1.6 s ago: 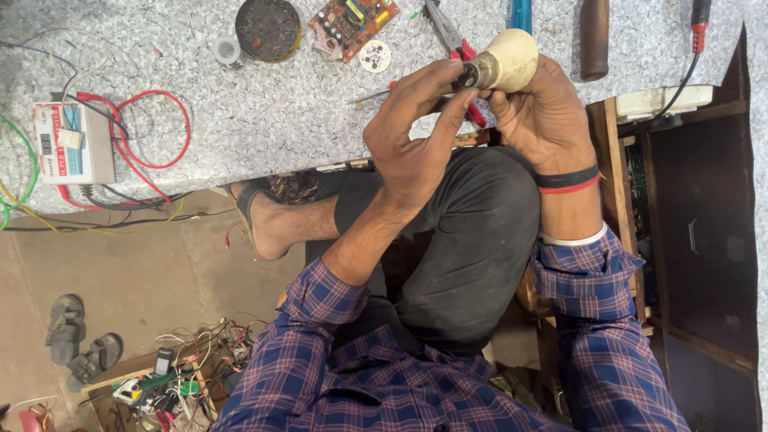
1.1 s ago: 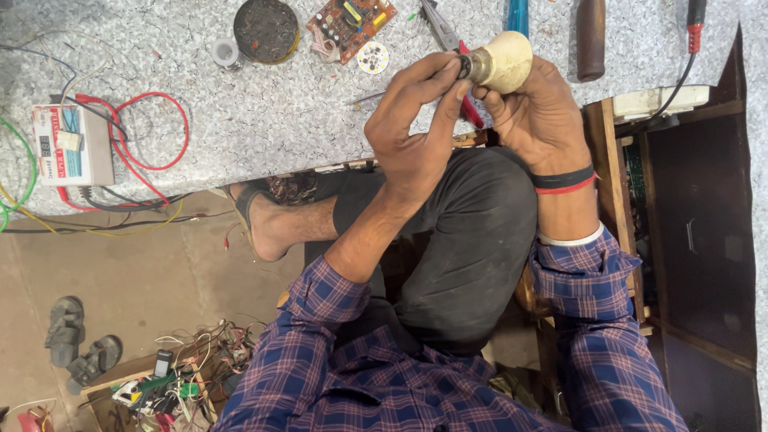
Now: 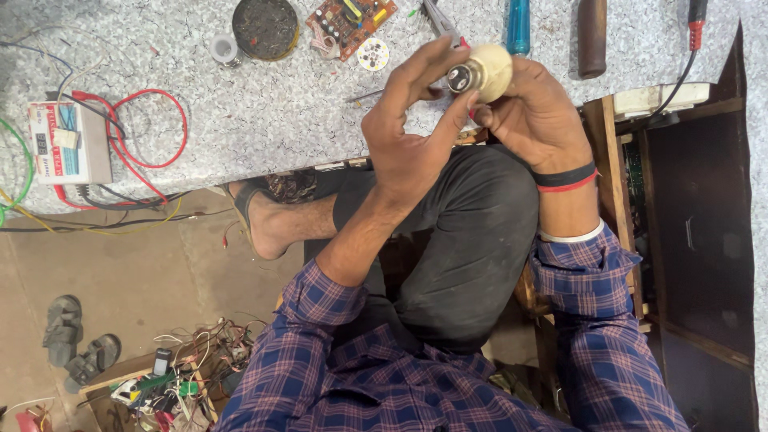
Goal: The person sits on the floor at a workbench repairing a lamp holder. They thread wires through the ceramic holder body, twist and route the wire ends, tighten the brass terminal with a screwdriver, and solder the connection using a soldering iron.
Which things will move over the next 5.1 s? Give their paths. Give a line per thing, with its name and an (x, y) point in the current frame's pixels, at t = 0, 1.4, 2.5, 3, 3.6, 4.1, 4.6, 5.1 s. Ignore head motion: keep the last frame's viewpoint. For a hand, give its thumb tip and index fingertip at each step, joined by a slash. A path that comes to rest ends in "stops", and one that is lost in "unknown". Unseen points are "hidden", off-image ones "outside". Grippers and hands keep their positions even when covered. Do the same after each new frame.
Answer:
cream lamp holder with metal cap: (482, 73) (390, 107) stops
round dark flux tin: (265, 28) (260, 23) (291, 78) stops
red-handled screwdriver: (374, 92) (397, 55) (328, 33) (326, 45) outside (473, 56) (458, 72) (450, 76)
left hand: (473, 98)/(440, 47) (302, 52)/outside (332, 102)/(277, 42) (333, 103)/(280, 37) (332, 100)/(272, 30) (400, 122)/(372, 69) (408, 118)/(397, 85) (408, 119)/(394, 86)
right hand: (504, 74)/(485, 65) (431, 61)/(436, 43) (346, 46)/(351, 38) (344, 55)/(349, 46) outside (504, 48)/(501, 52) (481, 76)/(477, 74) (471, 83)/(470, 74)

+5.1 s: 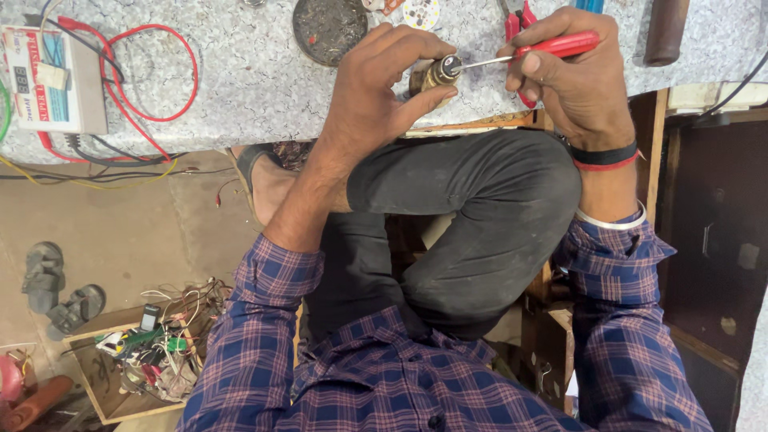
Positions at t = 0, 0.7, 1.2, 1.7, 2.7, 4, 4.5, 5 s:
red-handled screwdriver: (530, 52) (538, 53) (534, 52) (535, 48) (516, 42) (517, 51) (519, 48) (512, 54)
right hand: (528, 58)/(526, 48) (536, 55)/(534, 50) (528, 57)/(530, 53) (539, 47)/(534, 45) (511, 42)/(509, 38) (512, 49)/(514, 44) (513, 44)/(513, 42) (506, 62)/(516, 44)

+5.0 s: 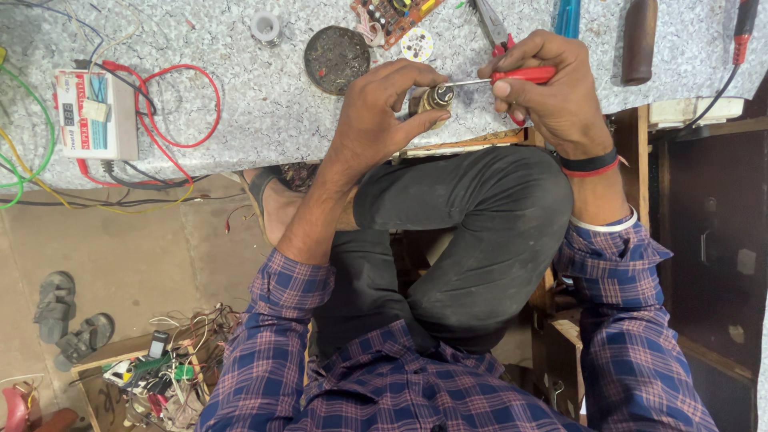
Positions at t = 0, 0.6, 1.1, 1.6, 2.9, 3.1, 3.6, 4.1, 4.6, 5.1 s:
red-handled screwdriver: (502, 78) (527, 54) (546, 53) stops
small spool of solder wire: (266, 28) (266, 28) (266, 28) (230, 34) (391, 105) (393, 106) (379, 97) stops
red and black soldering iron: (745, 17) (745, 17) (745, 17) outside (613, 75) (584, 85) (573, 90) (574, 98) stops
left hand: (446, 118)/(442, 82) (444, 117)/(442, 77) (263, 42)/outside (245, 30)/outside (410, 106)/(404, 92) (408, 101)/(406, 91) (411, 91)/(399, 73) (419, 95)/(403, 68) stops
right hand: (497, 85)/(505, 69) (516, 59)/(518, 40) outside (752, 30)/outside (651, 93)/(648, 72) (617, 102)/(616, 83) (599, 104)/(598, 83) (594, 119)/(595, 97) (595, 121)/(592, 104) (594, 121)/(590, 108)

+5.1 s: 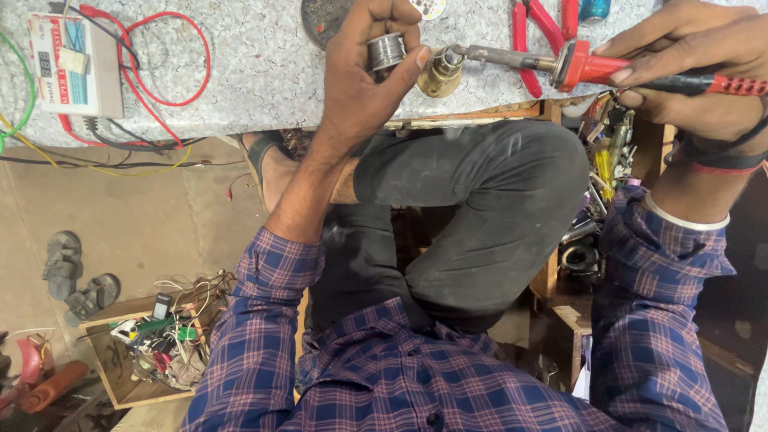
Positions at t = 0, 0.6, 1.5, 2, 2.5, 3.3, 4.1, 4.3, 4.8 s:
small spool of solder wire: (385, 50) (395, 46) (398, 48) (404, 54) (400, 58) (410, 48) (444, 93) (435, 102) (359, 87)
red and black soldering iron: (596, 68) (598, 69) (595, 70) (593, 72) (596, 75) outside outside outside (655, 43)
left hand: (428, 50)/(410, 19) (438, 47)/(423, 8) (439, 45)/(421, 7) (441, 49)/(424, 12) (434, 57)/(421, 16) (454, 27)/outside (492, 83)/(485, 73) (477, 92)/(471, 85) (391, 89)/(374, 87)
right hand: (619, 89)/(616, 74) (626, 93)/(620, 78) (622, 97)/(619, 77) (625, 94)/(614, 80) (621, 105)/(616, 86) (682, 16)/outside (576, 47)/(626, 39) (577, 48)/(623, 37) (704, 66)/(666, 31)

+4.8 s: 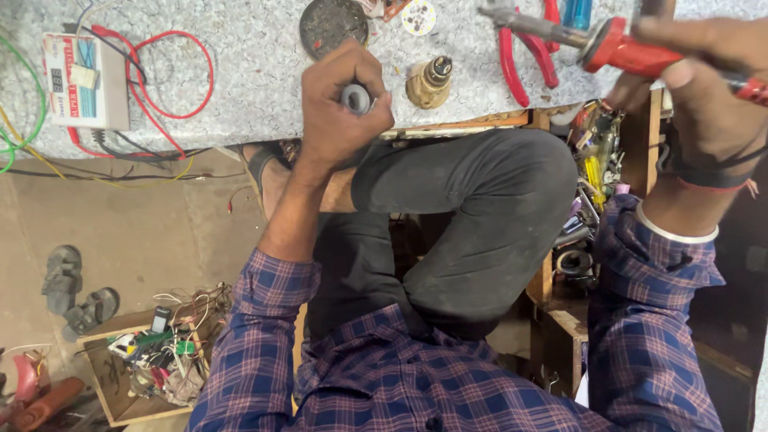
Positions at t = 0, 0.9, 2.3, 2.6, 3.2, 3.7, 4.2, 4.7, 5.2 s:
red and black soldering iron: (631, 54) (581, 83) (580, 92) (578, 93) stops
right hand: (676, 74)/(642, 43) (604, 89)/(591, 62) (591, 108)/(584, 77) (591, 110)/(586, 80) (593, 111)/(583, 79) (594, 121)/(579, 83) (591, 121)/(577, 80) (589, 115)/(576, 79) (588, 124)/(577, 87)

